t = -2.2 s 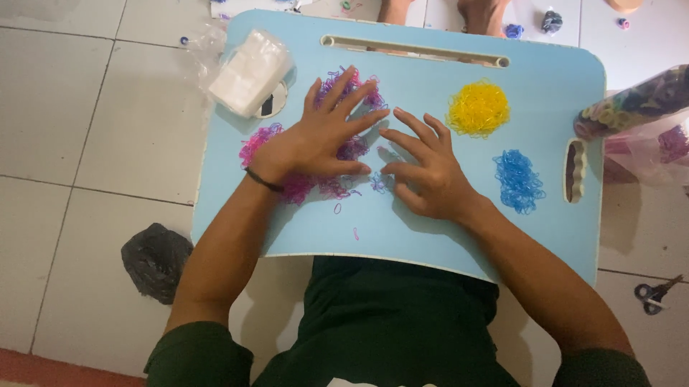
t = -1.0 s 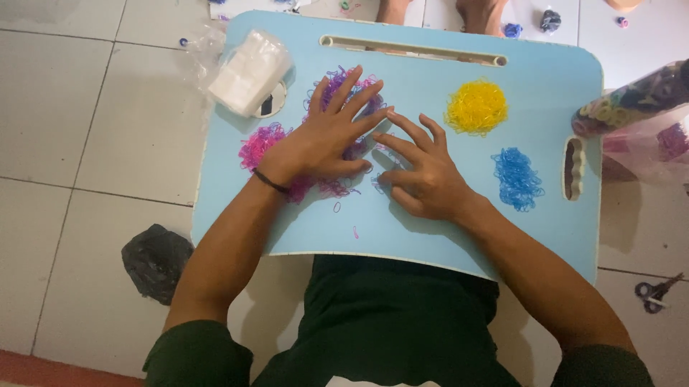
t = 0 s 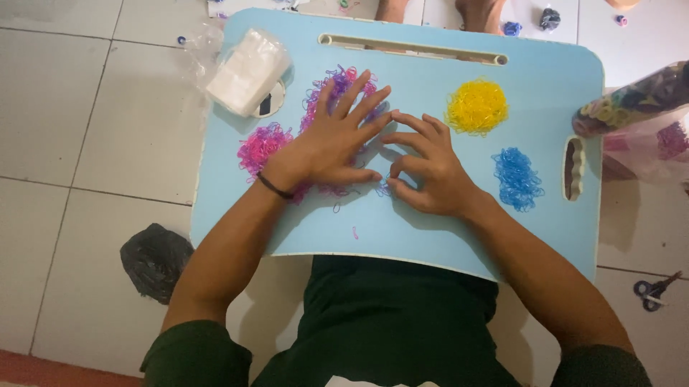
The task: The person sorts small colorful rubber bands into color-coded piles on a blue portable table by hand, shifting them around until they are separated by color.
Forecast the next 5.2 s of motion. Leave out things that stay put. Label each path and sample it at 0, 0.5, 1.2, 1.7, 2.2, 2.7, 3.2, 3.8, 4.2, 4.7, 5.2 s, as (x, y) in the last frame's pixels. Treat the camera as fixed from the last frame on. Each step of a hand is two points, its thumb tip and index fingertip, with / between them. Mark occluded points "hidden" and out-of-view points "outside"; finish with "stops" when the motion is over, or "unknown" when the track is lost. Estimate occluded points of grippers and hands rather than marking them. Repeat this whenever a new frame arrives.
small bunch of blue rubber bands: (384, 188) (380, 191) (394, 192) (394, 192) (394, 192) (394, 192) (432, 189) (479, 185) hidden hidden hidden
left hand: (379, 181)/(397, 115) (374, 175)/(393, 115) (354, 143)/(381, 100) (396, 144)/(404, 93) (385, 151)/(400, 101) (385, 142)/(396, 98) (371, 120)/(384, 85) (355, 102)/(366, 72) (343, 89)/(352, 63) (335, 99)/(354, 64) (337, 84)/(352, 60)
right hand: (385, 180)/(389, 181) (384, 189)/(381, 192) (407, 157)/(395, 145) (399, 162)/(389, 161) (413, 148)/(401, 141) (411, 157)/(401, 157) (393, 205)/(380, 190) (424, 233)/(414, 197) (458, 222)/(474, 180) (388, 182)/(395, 133) (361, 107)/(355, 86)

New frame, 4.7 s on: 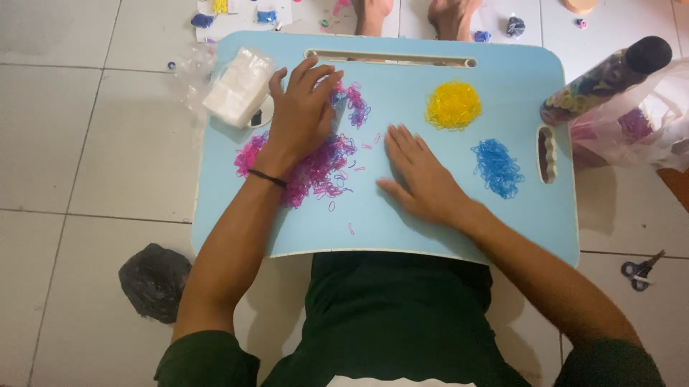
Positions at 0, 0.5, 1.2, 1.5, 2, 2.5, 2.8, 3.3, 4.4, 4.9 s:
pile of mixed purple, pink and blue rubber bands: (349, 101) (339, 95) (340, 96) (335, 95) (327, 94) (324, 101) stops
left hand: (325, 107)/(341, 74) (326, 94)/(339, 70) (336, 100)/(350, 82) (338, 102)/(348, 84) (367, 134)/(380, 112) (374, 156)/(385, 115) (374, 158)/(387, 119) (377, 166)/(386, 124) (362, 166)/(384, 128) (366, 159)/(383, 130)
right hand: (381, 182)/(383, 136) (350, 114)/(343, 95) (374, 157)/(366, 134) (372, 172)/(363, 150) (408, 146)/(395, 131) (405, 165)/(391, 147) (402, 173)/(386, 165) (394, 173)/(377, 155) (389, 179)/(379, 174) (382, 191)/(371, 177)

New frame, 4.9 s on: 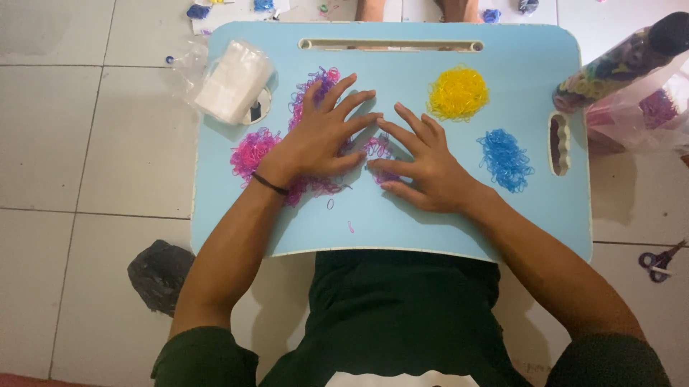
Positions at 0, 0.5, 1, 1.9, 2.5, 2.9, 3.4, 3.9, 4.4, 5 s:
left hand: (365, 151)/(381, 120) (362, 149)/(379, 120) (377, 152)/(392, 122) (391, 161)/(398, 160) (380, 166)/(391, 171) (367, 165)/(383, 168) (366, 167)/(384, 172) (361, 163)/(381, 167) (359, 160)/(381, 160) (360, 160)/(386, 159)
right hand: (381, 184)/(369, 171) (419, 162)/(402, 166) (421, 173)/(397, 170) (420, 165)/(401, 163) (419, 169)/(400, 168) (418, 165)/(397, 160) (411, 181)/(393, 182) (409, 180)/(393, 180) (401, 184)/(387, 181) (402, 181)/(389, 182)

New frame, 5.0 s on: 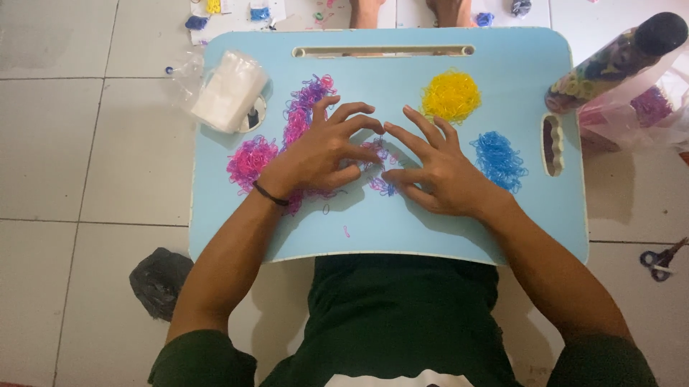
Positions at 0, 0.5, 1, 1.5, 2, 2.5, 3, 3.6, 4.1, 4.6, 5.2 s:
left hand: (357, 163)/(382, 161) (358, 160)/(378, 159) (363, 161)/(380, 161) (357, 170)/(367, 178) (357, 168)/(380, 168) (364, 179)/(378, 184) (365, 180)/(381, 184) (366, 181)/(381, 181) (374, 180)/(381, 181) (374, 179)/(381, 181) (367, 185)/(376, 186)
right hand: (399, 182)/(386, 183) (399, 183)/(390, 184) (408, 172)/(394, 171) (399, 183)/(380, 184) (401, 182)/(382, 181) (405, 177)/(396, 183) (402, 190)/(381, 193) (407, 187)/(390, 192) stops

